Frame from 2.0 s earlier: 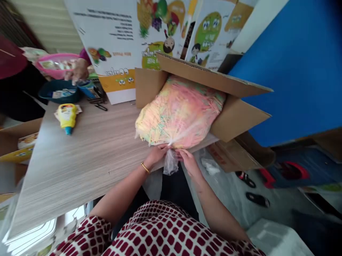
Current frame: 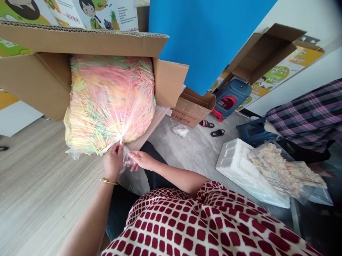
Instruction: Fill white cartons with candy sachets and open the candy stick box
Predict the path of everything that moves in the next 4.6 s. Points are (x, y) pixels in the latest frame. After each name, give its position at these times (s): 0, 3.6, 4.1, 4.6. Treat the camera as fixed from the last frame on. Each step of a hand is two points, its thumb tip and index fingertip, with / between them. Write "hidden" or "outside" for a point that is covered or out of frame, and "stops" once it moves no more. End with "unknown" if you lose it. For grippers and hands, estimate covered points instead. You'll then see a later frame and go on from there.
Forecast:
clear plastic bag of colorful candy sticks: (111, 105) hidden hidden (115, 98)
right hand: (128, 153)/(128, 159) (175, 136)/(175, 136) (175, 136)/(176, 136) (176, 131)/(178, 133)

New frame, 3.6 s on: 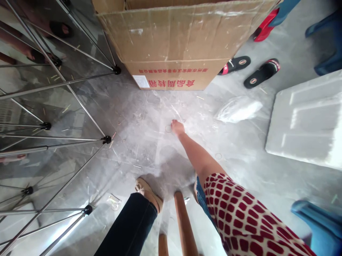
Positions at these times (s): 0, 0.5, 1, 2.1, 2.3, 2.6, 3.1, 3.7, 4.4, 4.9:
thin rubber band: (169, 129) (173, 134) (153, 196) hidden hidden hidden hidden hidden hidden hidden
right hand: (173, 124)/(173, 123) (172, 130)/(173, 129) (154, 183)/(166, 184) unknown

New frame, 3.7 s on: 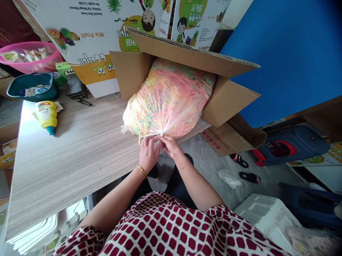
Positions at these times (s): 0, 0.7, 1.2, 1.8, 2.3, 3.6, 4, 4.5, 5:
left hand: (161, 144)/(160, 140) (153, 138)/(153, 146) (143, 136)/(140, 128) (133, 134)/(130, 128) (129, 118)/(133, 116) (170, 135)/(171, 134) (168, 136)/(167, 137) (167, 136)/(166, 137) (162, 129)/(162, 129)

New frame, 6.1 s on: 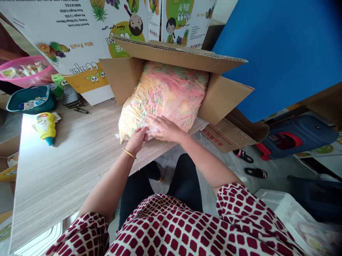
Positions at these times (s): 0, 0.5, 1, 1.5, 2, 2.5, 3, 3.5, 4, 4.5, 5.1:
clear plastic bag of colorful candy sticks: (165, 101) (164, 100) (165, 101) (164, 102) (164, 101) (163, 102) (161, 103) (162, 102) (160, 102) (160, 102) (157, 103)
right hand: (150, 133)/(146, 116) (152, 139)/(152, 116) (153, 135)/(148, 131) (153, 136)/(150, 134) (157, 134)/(153, 132) (165, 140)/(158, 136) (164, 129)/(157, 124) (141, 128)/(140, 127) (134, 128)/(134, 128) (131, 127)/(131, 126) (128, 148)/(123, 141)

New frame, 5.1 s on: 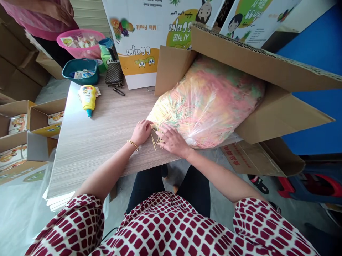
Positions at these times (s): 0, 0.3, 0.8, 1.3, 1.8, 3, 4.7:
clear plastic bag of colorful candy sticks: (205, 104) (206, 105) (206, 104) (199, 112) stops
left hand: (150, 126)/(153, 125) (143, 125)/(147, 123) (142, 124)/(145, 121) (136, 141)/(138, 137) (141, 151)/(144, 147) (141, 153)/(144, 150) (51, 226)/(50, 222)
right hand: (160, 140)/(156, 132) (153, 139)/(149, 129) (154, 138)/(151, 130) (148, 157)/(146, 142) (148, 138)/(148, 129) (150, 154)/(148, 149) (108, 205)/(111, 200)

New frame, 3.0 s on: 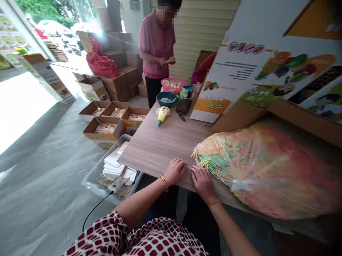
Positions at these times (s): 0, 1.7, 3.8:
stack of flat white cartons: (118, 162) (118, 162) (117, 155)
left hand: (186, 167)/(189, 167) (98, 180)/(99, 177) (101, 160)/(112, 165)
right hand: (193, 173)/(191, 169) (137, 194)/(139, 192) (112, 172)/(115, 160)

